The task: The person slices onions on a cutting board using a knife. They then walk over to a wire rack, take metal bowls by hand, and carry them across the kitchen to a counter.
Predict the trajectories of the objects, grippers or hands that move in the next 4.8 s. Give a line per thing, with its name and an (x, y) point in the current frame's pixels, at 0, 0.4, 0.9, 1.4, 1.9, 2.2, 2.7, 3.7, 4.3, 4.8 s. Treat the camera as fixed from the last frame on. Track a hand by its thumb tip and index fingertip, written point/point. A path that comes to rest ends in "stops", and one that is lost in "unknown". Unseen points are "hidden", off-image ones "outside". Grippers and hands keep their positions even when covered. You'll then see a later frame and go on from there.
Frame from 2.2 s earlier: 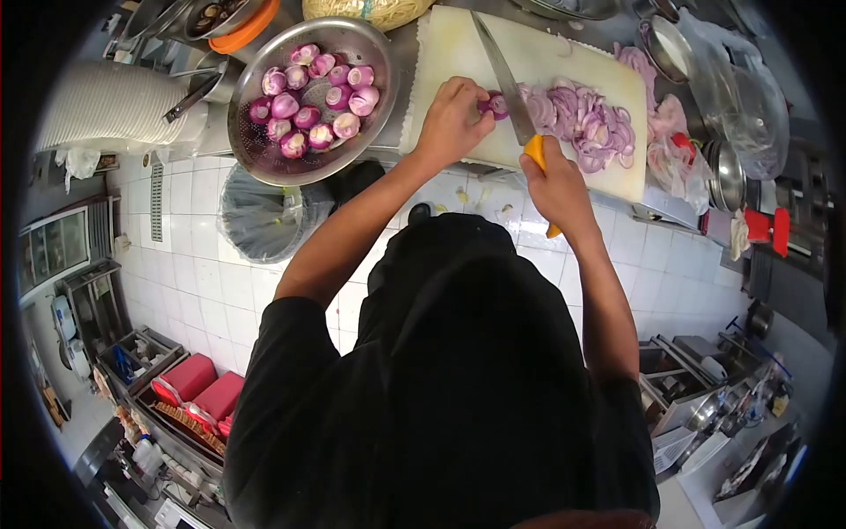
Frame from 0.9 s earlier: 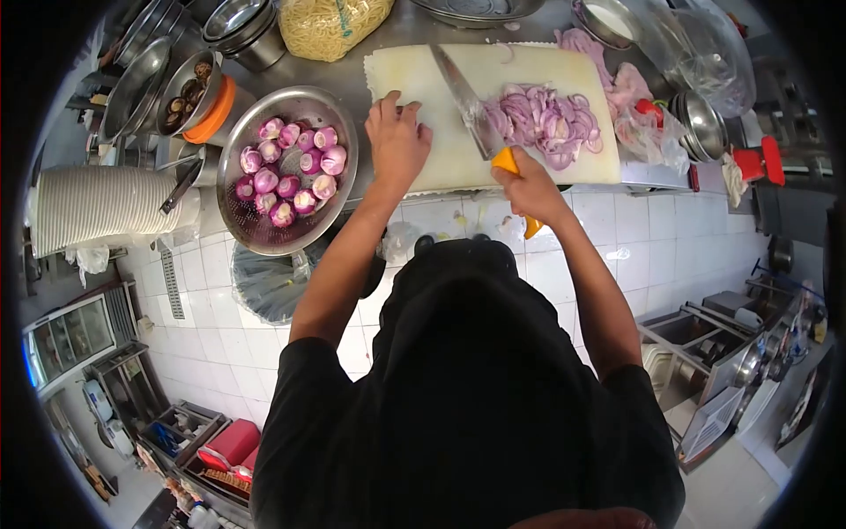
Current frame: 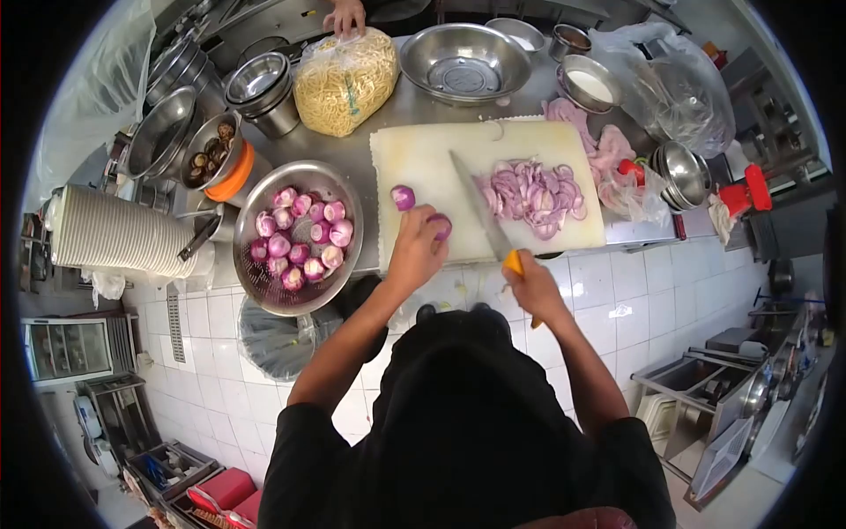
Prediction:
knife with yellow handle: (497, 238) (486, 213) (481, 215) (475, 202) (475, 200) (476, 200) (469, 201) (466, 204) (479, 212) (469, 202)
peeled red onion: (438, 226) (460, 209) (463, 208) (463, 207) (464, 207) (462, 207) (463, 207) (461, 209) (451, 212) (461, 210)
left hand: (442, 241)/(445, 228) (461, 218)/(461, 202) (461, 215)/(461, 203) (458, 209)/(459, 201) (460, 207)/(457, 200) (459, 210)/(459, 202) (459, 209)/(457, 202) (459, 209)/(458, 203) (446, 207)/(446, 206) (455, 204)/(453, 202)
right hand: (505, 271)/(515, 254) (499, 242)/(505, 222) (496, 249)/(494, 206) (486, 239)/(484, 194) (485, 229)/(482, 184) (486, 230)/(481, 183) (477, 230)/(474, 186) (473, 241)/(472, 194) (490, 240)/(486, 193) (478, 230)/(474, 183)

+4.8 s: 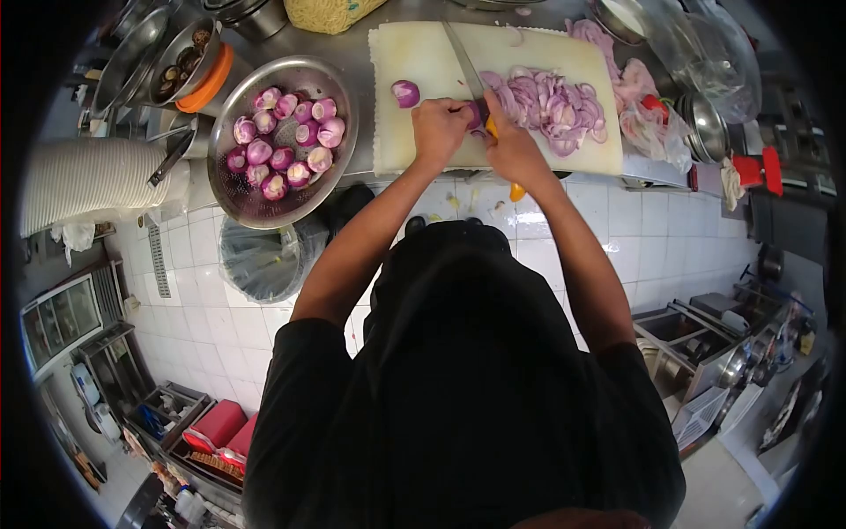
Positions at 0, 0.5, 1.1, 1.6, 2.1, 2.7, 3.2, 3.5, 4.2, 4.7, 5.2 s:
knife with yellow handle: (482, 106) (489, 109) (485, 119) (489, 128) (490, 119) (482, 107) (487, 127) (482, 124) (472, 115) (495, 114) (471, 109)
red onion half: (406, 94) (406, 94) (406, 94) (406, 94) (406, 94) (406, 94) (406, 94) (406, 94) (401, 91) (459, 115) (459, 114)
left hand: (465, 107)/(463, 105) (468, 108)/(465, 107) (465, 107)/(466, 106) (465, 108)/(463, 108) (468, 108)/(465, 110) (466, 106)/(466, 107) (466, 107)/(465, 109) (467, 106)/(466, 109) (442, 99)/(435, 86) (459, 124)/(462, 106) (457, 115)/(457, 106)
right hand: (490, 137)/(490, 86) (499, 139)/(498, 87) (496, 155)/(493, 101) (504, 171)/(500, 114) (503, 154)/(499, 100) (490, 136)/(489, 85) (497, 164)/(495, 112) (491, 157)/(492, 107) (477, 148)/(484, 105) (505, 147)/(509, 106) (477, 139)/(481, 94)

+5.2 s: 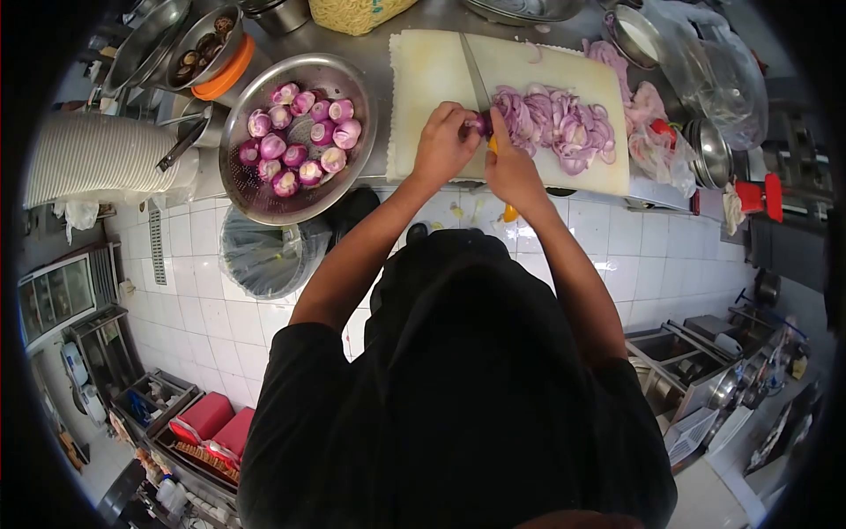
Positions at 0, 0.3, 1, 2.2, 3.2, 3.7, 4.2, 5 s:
right hand: (492, 152)/(499, 108) (493, 150)/(497, 103) (494, 158)/(500, 107) (510, 153)/(511, 103) (503, 164)/(504, 112) (493, 149)/(496, 100) (499, 148)/(498, 97) (503, 164)/(501, 111)

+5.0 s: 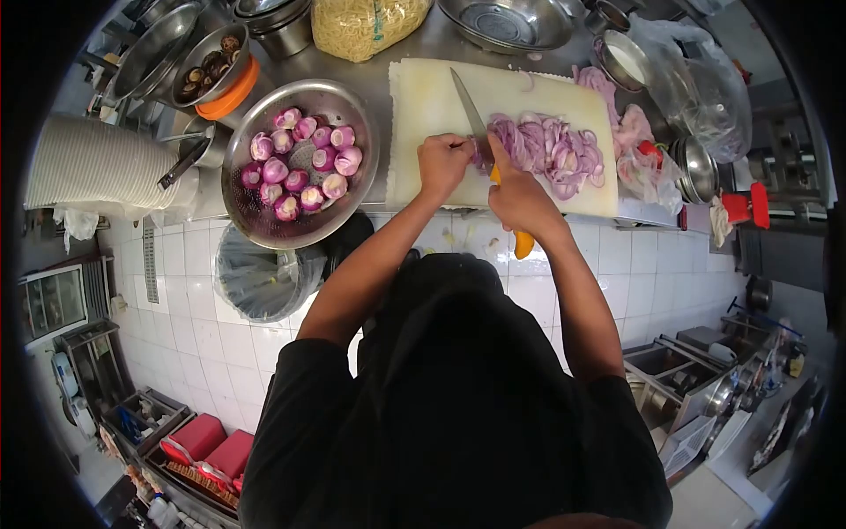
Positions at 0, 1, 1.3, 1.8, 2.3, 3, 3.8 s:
knife with yellow handle: (486, 155) (490, 142) (477, 164) (508, 160) (495, 161) (494, 161) (472, 143)
peeled red onion: (275, 169) (275, 169) (275, 169) (265, 181) (398, 146) (464, 141) (464, 141)
left hand: (470, 143)/(469, 146) (481, 146)/(478, 145) (466, 171)/(463, 160) (287, 180)/(276, 154) (411, 160)/(392, 126) (465, 145)/(461, 129) (465, 148)/(458, 130)
right hand: (499, 192)/(496, 140) (497, 166)/(501, 120) (484, 200)/(487, 155) (514, 185)/(516, 143) (502, 189)/(512, 181) (503, 195)/(516, 187) (474, 170)/(485, 164)

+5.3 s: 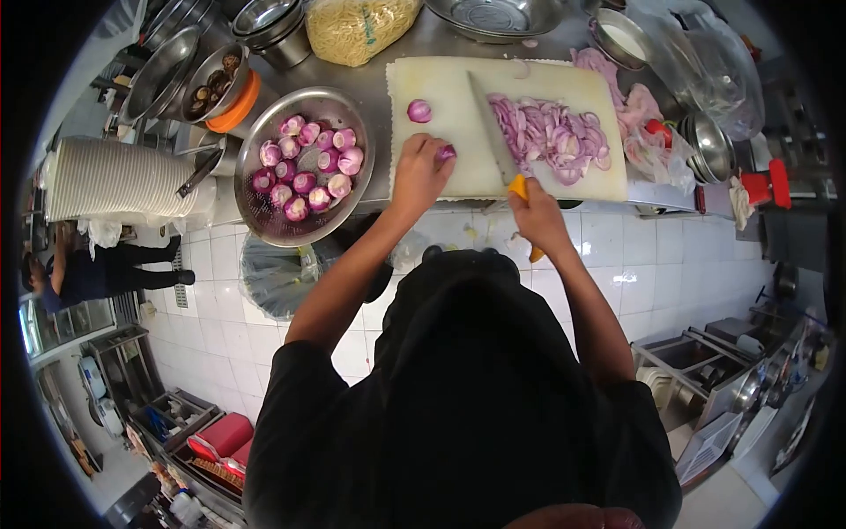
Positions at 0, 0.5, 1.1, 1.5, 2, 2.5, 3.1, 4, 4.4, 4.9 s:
knife with yellow handle: (506, 163) (494, 144) (489, 134) (482, 134) (486, 133) (479, 136) (492, 141) (487, 140) stops
peeled red onion: (444, 153) (471, 145) (469, 146) (469, 146) (469, 146) (468, 146) (462, 145) (470, 147) stops
left hand: (450, 160)/(447, 145) (473, 149)/(474, 136) (468, 145)/(472, 135) (469, 144)/(472, 135) (468, 145)/(470, 137) (467, 145)/(470, 138) (467, 142)/(466, 141) (471, 141)/(472, 141) stops
right hand: (511, 192)/(523, 188) (499, 171)/(512, 163) (488, 159)/(500, 150) (487, 163)/(498, 151) (493, 161)/(503, 154) (482, 161)/(495, 152) (500, 170)/(509, 164) (494, 172)/(502, 161) (486, 169)/(493, 160) (489, 170)/(496, 163)

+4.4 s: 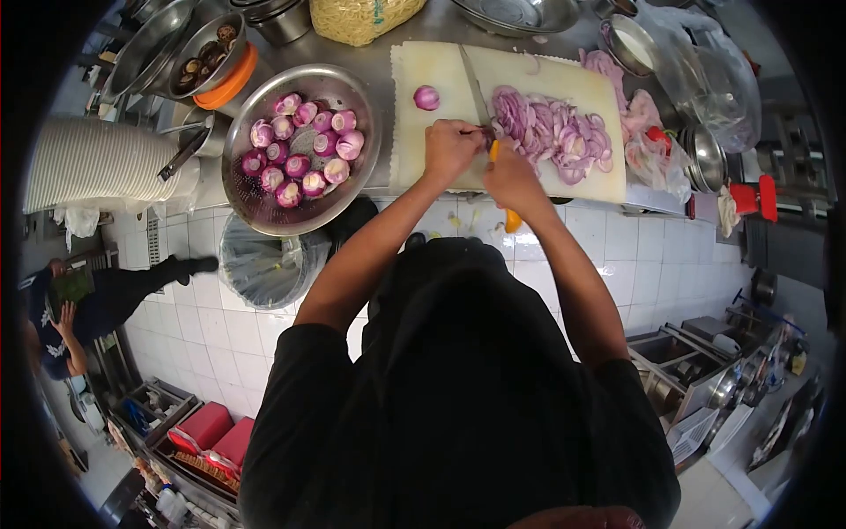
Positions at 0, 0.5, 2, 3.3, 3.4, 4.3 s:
red onion half: (426, 98) (426, 98) (469, 133) stops
left hand: (478, 135)/(478, 134) (478, 135)/(478, 135) (467, 133)/(468, 127) (461, 134)/(462, 129) stops

